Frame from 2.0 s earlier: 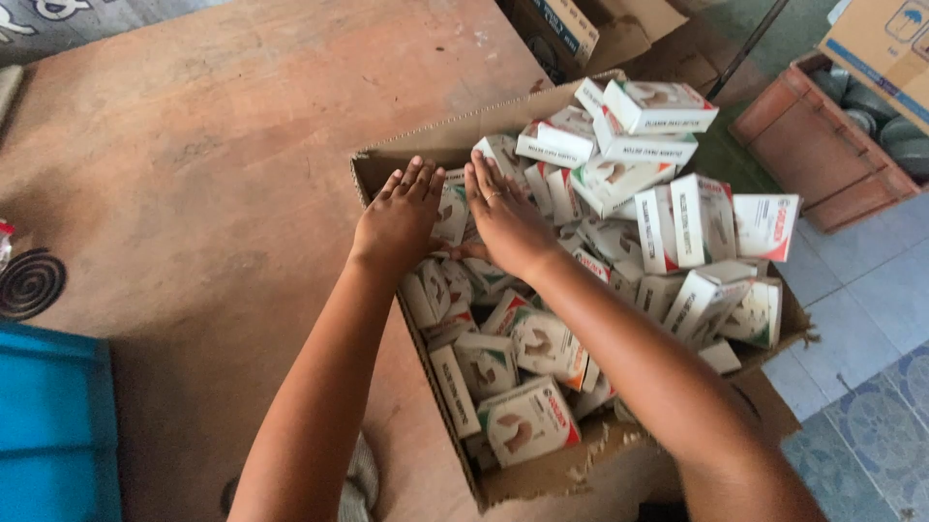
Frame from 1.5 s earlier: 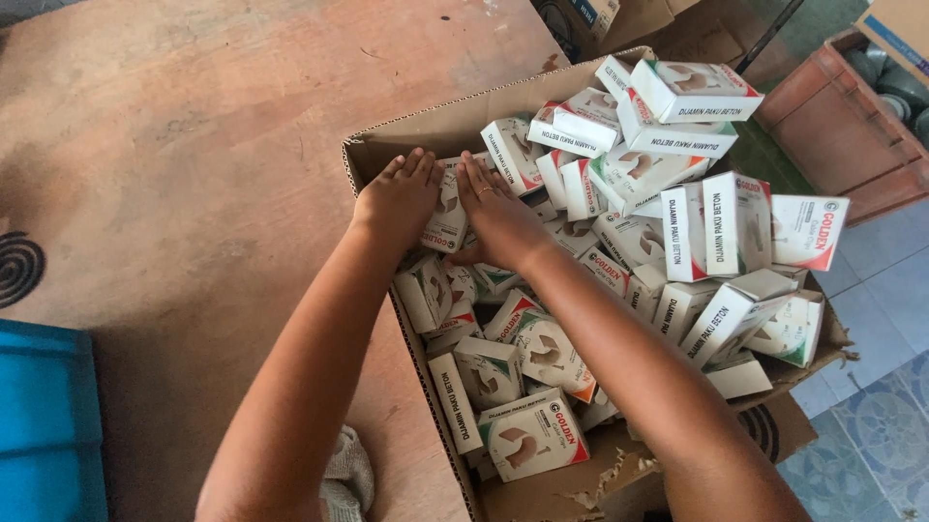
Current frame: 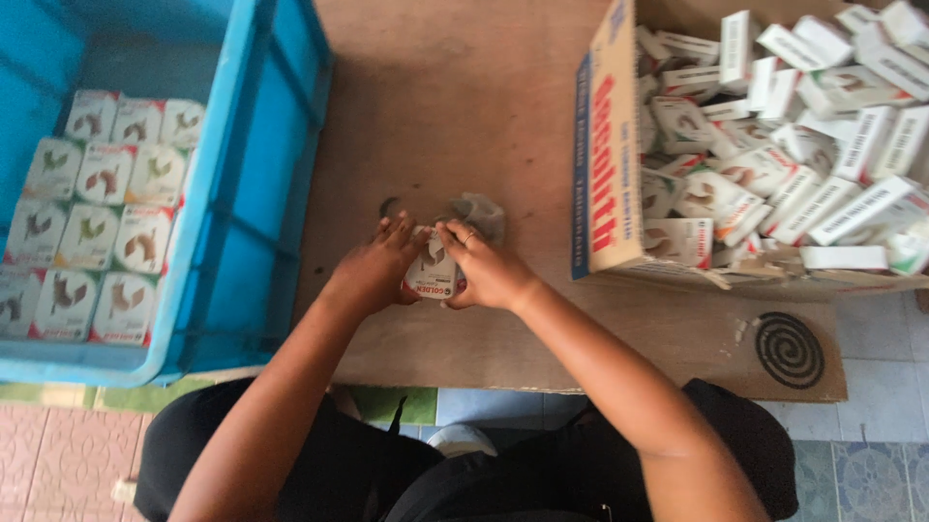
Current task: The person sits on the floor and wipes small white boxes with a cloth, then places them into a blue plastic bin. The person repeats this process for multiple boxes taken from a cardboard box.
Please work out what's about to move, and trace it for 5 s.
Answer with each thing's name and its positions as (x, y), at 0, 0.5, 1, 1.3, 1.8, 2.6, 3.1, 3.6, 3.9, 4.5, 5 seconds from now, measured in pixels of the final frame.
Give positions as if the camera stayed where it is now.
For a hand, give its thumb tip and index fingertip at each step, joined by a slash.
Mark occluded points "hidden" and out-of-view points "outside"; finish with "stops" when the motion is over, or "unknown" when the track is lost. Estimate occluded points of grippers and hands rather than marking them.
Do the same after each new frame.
small white Golden cable clip box: (433, 267) (410, 267) (412, 263) (413, 263) (416, 264) (414, 264) (415, 263) (415, 262) (411, 260) stops
grey cloth glove (wiping rag): (478, 222) (478, 222) (478, 218) (479, 216) (461, 238) (463, 236) (471, 233) (459, 243) (450, 243) (449, 240) (464, 232)
left hand: (409, 302)/(426, 232) (394, 299)/(403, 243) (404, 293)/(405, 238) (404, 295)/(400, 233) (407, 297)/(403, 234) (405, 296)/(403, 236) (405, 294)/(401, 232) (405, 295)/(402, 233) (403, 301)/(402, 233) (398, 301)/(401, 221) (397, 300)/(390, 232)
right hand: (448, 312)/(441, 231) (425, 307)/(417, 239) (445, 243)/(441, 221) (470, 235)/(443, 218) (415, 302)/(418, 273) (401, 309)/(411, 256) (405, 296)/(416, 249) (415, 328)/(417, 292) (402, 324)/(400, 287) (412, 319)/(405, 289) (397, 285)/(407, 242)

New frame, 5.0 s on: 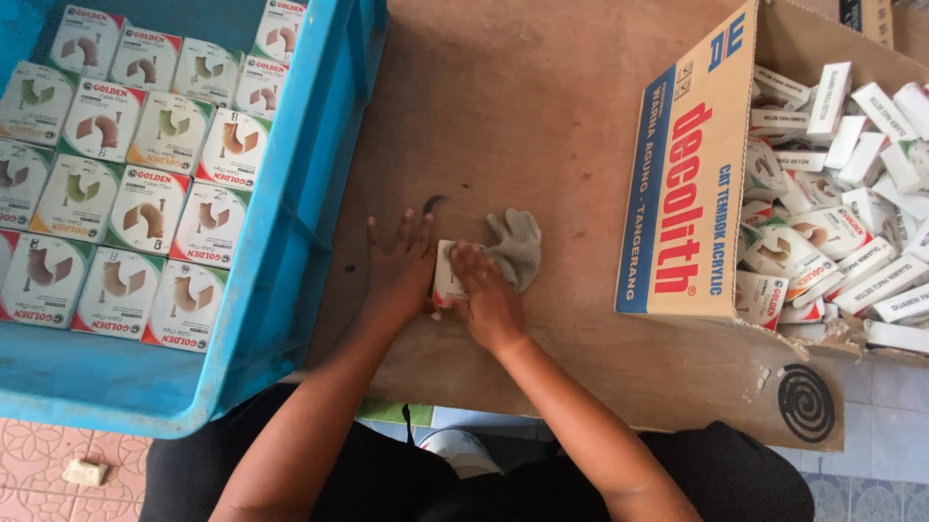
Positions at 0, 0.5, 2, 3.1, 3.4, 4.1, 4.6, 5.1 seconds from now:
left hand: (438, 316)/(437, 241) (436, 313)/(443, 235) (443, 313)/(445, 235) (446, 310)/(448, 235) (446, 310)/(447, 235) (442, 313)/(448, 237) (440, 305)/(448, 237) (436, 309)/(450, 220)
right hand: (439, 299)/(452, 252) (435, 283)/(455, 243) (442, 283)/(467, 244) (448, 352)/(451, 300) (454, 330)/(455, 280) (449, 337)/(439, 301) (455, 326)/(439, 299) (430, 326)/(436, 268)

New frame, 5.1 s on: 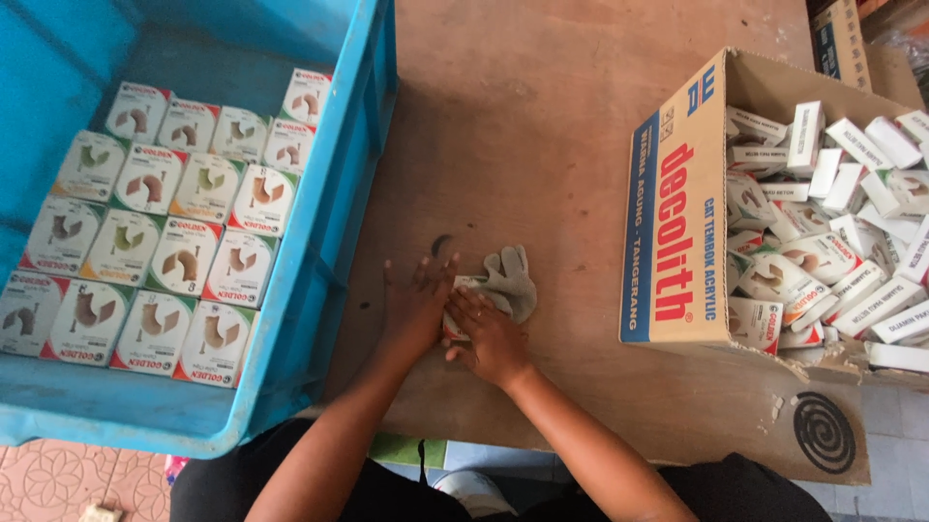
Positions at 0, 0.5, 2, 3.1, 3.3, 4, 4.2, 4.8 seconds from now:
right hand: (440, 358)/(445, 302) (431, 316)/(441, 278) (455, 339)/(461, 295) (456, 341)/(470, 294) (463, 350)/(468, 306) (434, 330)/(443, 282) (448, 383)/(451, 323) (450, 331)/(462, 291)

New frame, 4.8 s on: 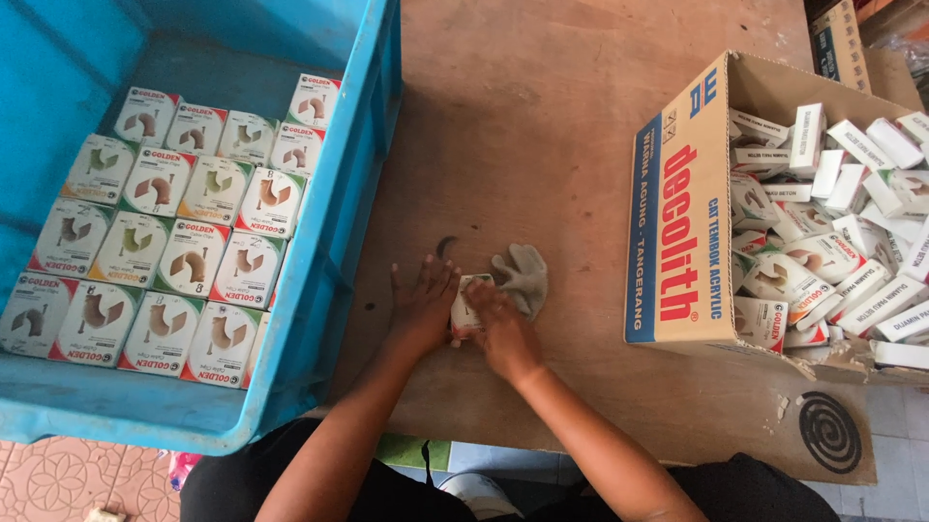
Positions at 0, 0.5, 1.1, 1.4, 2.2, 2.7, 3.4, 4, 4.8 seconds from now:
right hand: (456, 331)/(467, 291) (463, 341)/(472, 299) (443, 334)/(455, 289) (446, 344)/(458, 298) (475, 399)/(471, 344) (460, 367)/(464, 313) (464, 334)/(465, 301) (458, 326)/(465, 285) (469, 376)/(475, 351)

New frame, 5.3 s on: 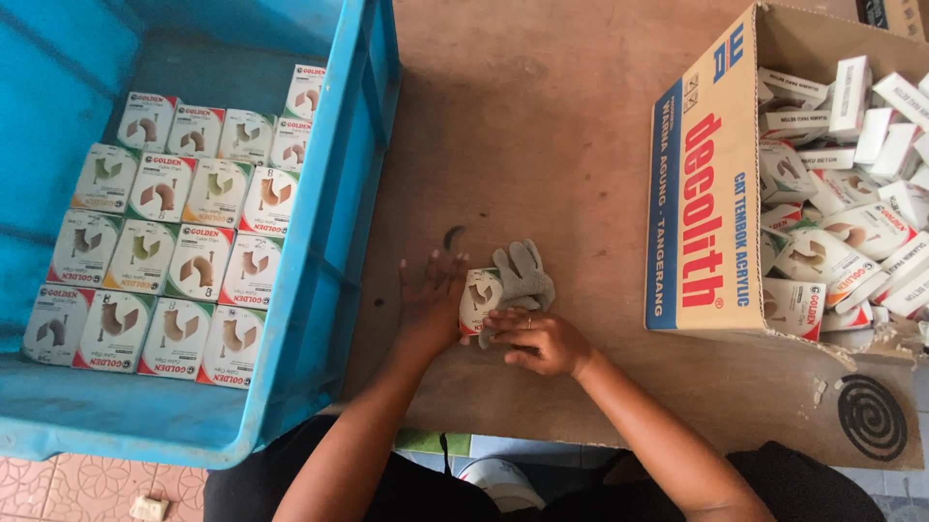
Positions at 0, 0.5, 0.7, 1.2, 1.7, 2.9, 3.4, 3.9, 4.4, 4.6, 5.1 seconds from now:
grey cloth glove (wiping rag): (523, 280) (527, 270) (527, 273) (527, 266) (530, 278) (536, 265) stops
left hand: (465, 341)/(467, 256) (468, 341)/(467, 254) (467, 342)/(464, 251) (469, 342)/(461, 249) (471, 340)/(470, 256) (474, 343)/(472, 266) (462, 317)/(477, 254) (487, 317)/(485, 292) (489, 313)/(495, 290) (486, 308)/(488, 294) (468, 335)/(474, 319)
right hand: (501, 360)/(489, 342) (495, 338)/(485, 296) (471, 347)/(472, 296) (470, 318)/(469, 277) (487, 364)/(481, 324) (479, 345)/(474, 272) (488, 314)/(485, 256) (511, 295)/(503, 273) (501, 295)/(496, 290) (504, 314)/(489, 303) (516, 286)/(502, 271)

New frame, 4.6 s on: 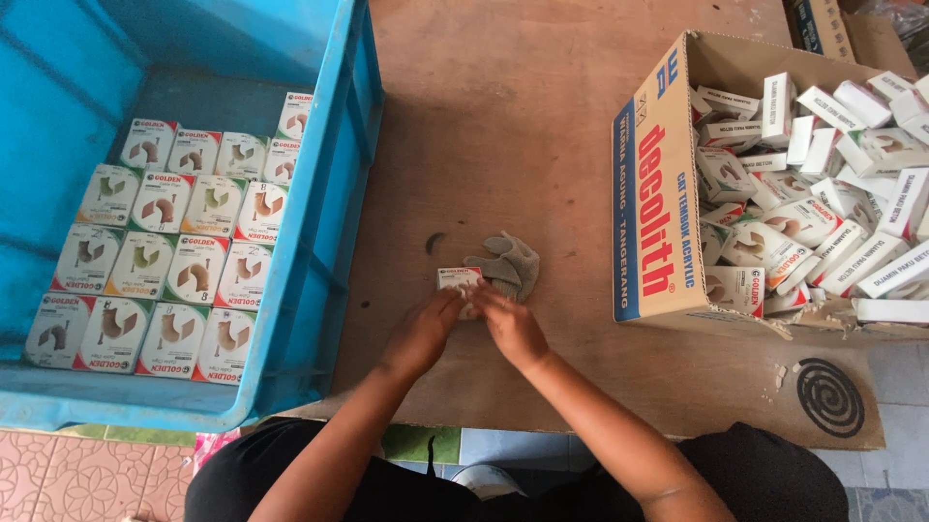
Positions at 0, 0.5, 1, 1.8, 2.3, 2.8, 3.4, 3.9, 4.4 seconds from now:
small white Golden cable clip box: (459, 287) (458, 301) (462, 302) (460, 299) (460, 300) (461, 297) (464, 296) (455, 300) (444, 302)
grey cloth glove (wiping rag): (507, 265) (509, 257) (506, 256) (505, 267) (501, 271) stops
left hand: (464, 300)/(467, 290) (451, 332)/(456, 316) (447, 333)/(457, 294) (443, 334)/(455, 280) (442, 333)/(454, 274) (445, 333)/(454, 271) (444, 338)/(457, 275) (445, 338)/(434, 269) (444, 325)/(431, 293)
right hand: (483, 309)/(468, 299) (494, 284)/(481, 271) (498, 269)/(488, 261) (449, 352)/(458, 295) (442, 340)/(453, 293) (443, 355)/(451, 303) (448, 357)/(453, 314) (448, 361)/(456, 312) (432, 321)/(443, 276)

